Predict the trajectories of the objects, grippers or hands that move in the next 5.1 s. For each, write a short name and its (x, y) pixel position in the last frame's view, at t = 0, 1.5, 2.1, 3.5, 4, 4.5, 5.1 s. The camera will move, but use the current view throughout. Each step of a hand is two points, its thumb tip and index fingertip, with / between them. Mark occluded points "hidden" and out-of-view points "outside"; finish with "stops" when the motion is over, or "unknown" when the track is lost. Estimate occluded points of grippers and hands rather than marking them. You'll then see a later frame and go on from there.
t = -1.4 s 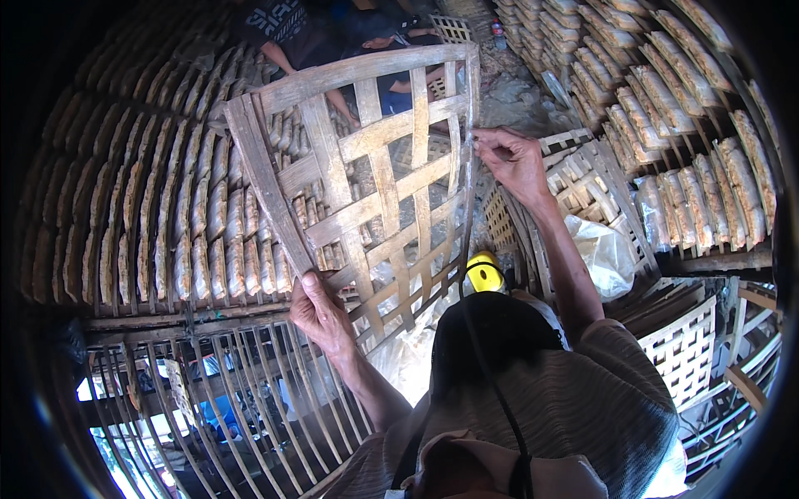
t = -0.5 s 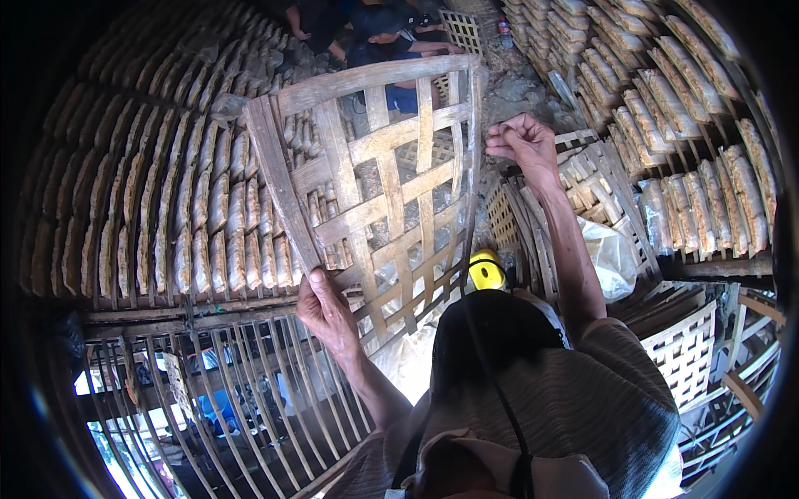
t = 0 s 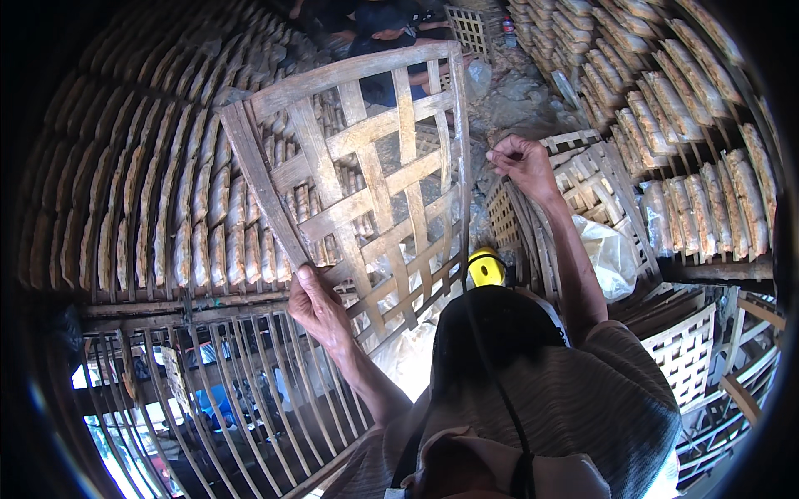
brown woven bamboo tray: (372, 193) (364, 194) (362, 193) (361, 209) (356, 201) (393, 197) (314, 238)
left hand: (299, 268)/(325, 287) (296, 273)/(325, 288) (291, 272)/(323, 289) (303, 283)/(331, 291) (319, 274)/(339, 287) (333, 274)/(344, 285) (276, 314)/(301, 323)
right hand: (491, 158)/(492, 156) (466, 167)/(463, 163) (469, 165)/(465, 161) (447, 177)/(441, 170) (469, 157)/(467, 151) (463, 172)/(460, 167) (487, 180)/(481, 172)

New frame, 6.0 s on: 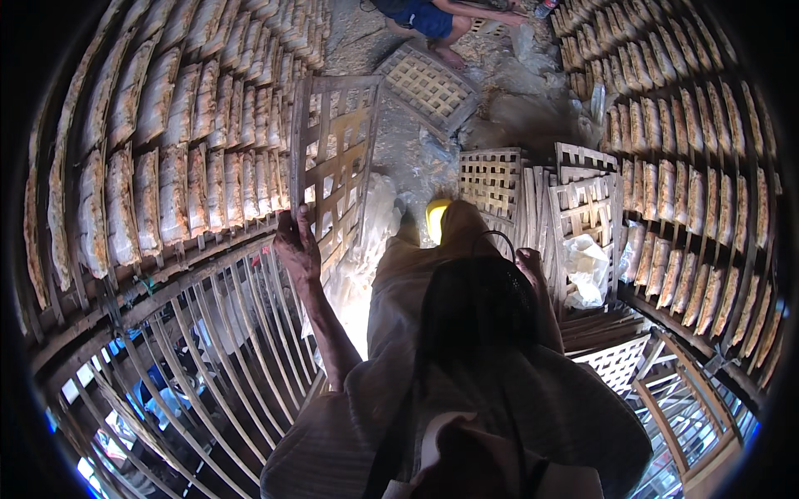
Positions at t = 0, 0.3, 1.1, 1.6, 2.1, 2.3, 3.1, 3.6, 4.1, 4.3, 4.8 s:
brown woven bamboo tray: (335, 168) (346, 164) (398, 55) (485, 121) (482, 123) (481, 124) stops
left hand: (300, 208)/(298, 217) (318, 181)/(313, 194) (334, 53)/(344, 69) (393, 223)/(395, 226) (382, 228)/(381, 226) (379, 203)/(374, 200) (372, 166)/(363, 159) (376, 163)/(366, 155) (375, 163)/(361, 156) (375, 154)/(361, 148) (411, 110)/(408, 103)
right hand: (510, 250)/(511, 249) (511, 255)/(510, 256) (459, 81)/(452, 88) (498, 139)/(495, 153) (498, 132)/(498, 139) (497, 138)/(500, 144) (421, 230)/(424, 234) (409, 219)/(411, 225) (440, 198)/(440, 204) (463, 186)/(461, 192) (494, 113)/(485, 111)

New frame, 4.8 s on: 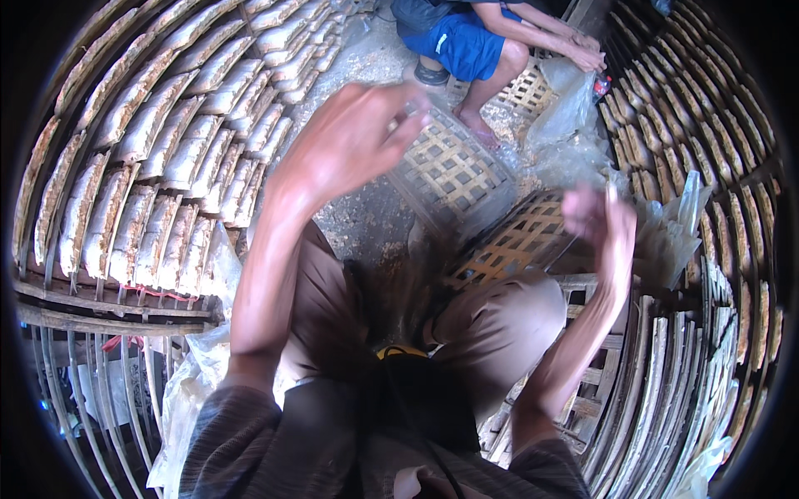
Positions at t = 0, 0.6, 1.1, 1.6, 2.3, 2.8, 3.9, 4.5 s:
pale woven bamboo tray with plastic cover: (447, 168) (443, 174) (465, 159) (406, 131) (326, 138) (276, 145) (272, 159) (277, 167)
cloudy plastic sheet: hidden hidden hidden hidden (414, 188) (414, 188) (432, 130) (434, 169)
left hand: (421, 123)/(417, 111) (371, 177)/(376, 148) (335, 139)/(336, 132) (288, 77)/(283, 51) (298, 85)/(270, 96) (262, 103)/(241, 112) (253, 115)/(225, 125) (247, 120)/(221, 136)
right hand: (609, 189)/(575, 192) (502, 166)/(509, 167) (512, 157)/(521, 156) (454, 97)/(474, 94) (427, 40)/(446, 7) (499, 131)/(509, 126) (407, 146)/(423, 137) (500, 160)/(505, 167)

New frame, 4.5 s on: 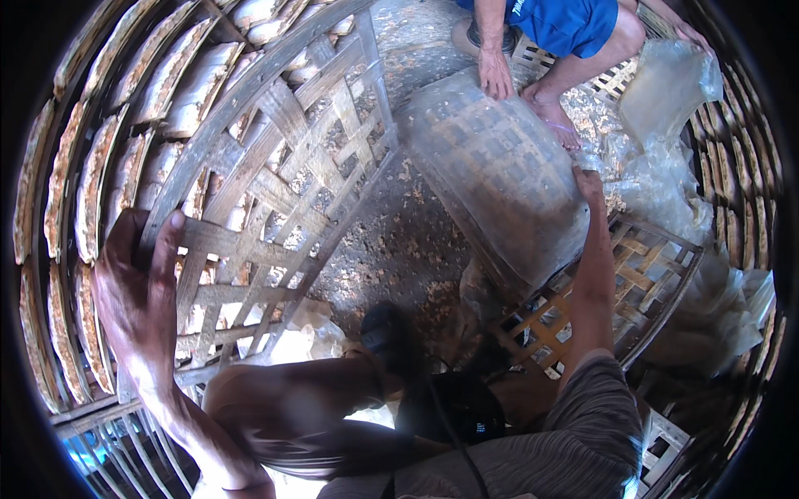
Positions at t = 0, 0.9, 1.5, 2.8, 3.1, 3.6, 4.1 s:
pale woven bamboo tray with plastic cover: (275, 200) (116, 371) (118, 385) (231, 289) (172, 446) (242, 451) (502, 199)
cloudy plastic sheet: (499, 175) (366, 262) (376, 290) (517, 184) (510, 265) hidden hidden
left hand: (174, 215)/(151, 239) (113, 210)/(110, 220) (111, 231)/(120, 256) (203, 182)/(178, 179) (225, 201)/(197, 173) (130, 215)/(103, 161) (192, 192)/(173, 151)
right hand: (579, 162)/(582, 170) (441, 146)/(430, 122) (434, 68)/(423, 58) (564, 163)/(588, 148) (431, 79)/outside (532, 75)/(570, 74) (579, 140)/(588, 162)

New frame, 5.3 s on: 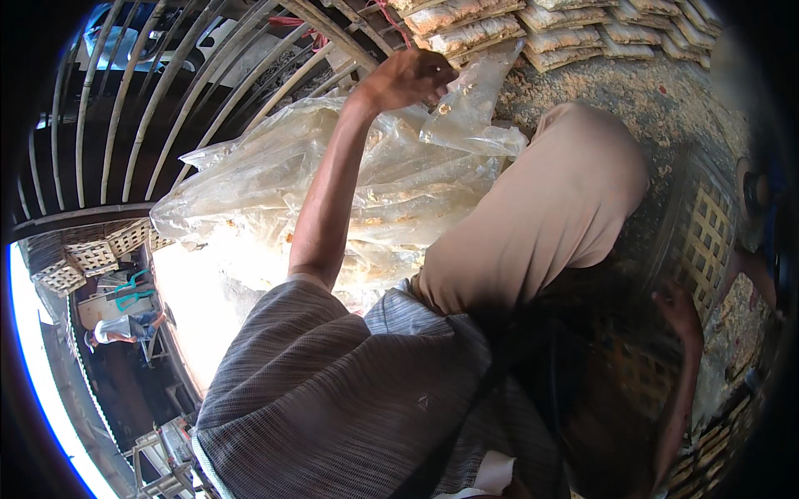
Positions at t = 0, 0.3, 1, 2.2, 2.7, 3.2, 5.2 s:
clear plastic sheet with crumbs: (399, 162) (390, 145) (465, 141) (618, 122) (621, 122) (641, 106) (723, 188)
left hand: (453, 79)/(454, 78) (424, 134)/(412, 131) (603, 122)/(600, 105) (712, 145)/(722, 141) (713, 137)/(719, 140) (710, 84)/(723, 82) (757, 139)/(738, 117)
right hand: (660, 293)/(664, 275) (668, 296)/(673, 283) (703, 234)/(713, 208) (692, 180)/(686, 183) (680, 210)/(674, 201) (686, 224)/(684, 224) (728, 225)/(719, 225)

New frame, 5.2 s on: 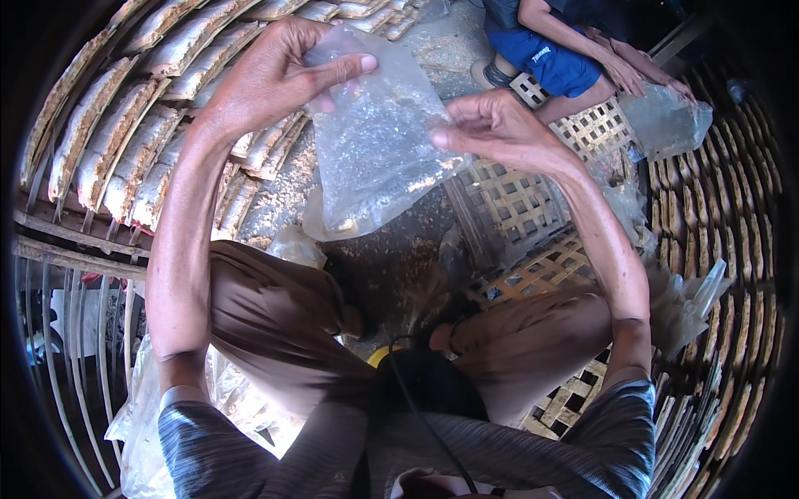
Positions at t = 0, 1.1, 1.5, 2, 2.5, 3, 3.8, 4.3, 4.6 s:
clear plastic sheet with crumbs: (375, 143) (410, 167) (423, 169) (339, 166) (345, 164) (331, 137) (305, 136) (342, 182) (406, 183)
left hand: (380, 71)/(368, 73) (384, 130)/(390, 104) (405, 97)/(390, 105) (407, 86)/(399, 84) (390, 77)/(384, 84) (360, 40)/(356, 45) outside/(290, 6) (357, 112)/(359, 77) (378, 152)/(370, 146)
right hand: (439, 140)/(443, 146) (431, 134)/(421, 128) (420, 116)/(419, 111) (390, 140)/(396, 128) (385, 158)/(387, 139) (399, 168)/(401, 143) (420, 174)/(421, 172) (413, 158)/(418, 155) (457, 157)/(460, 154)

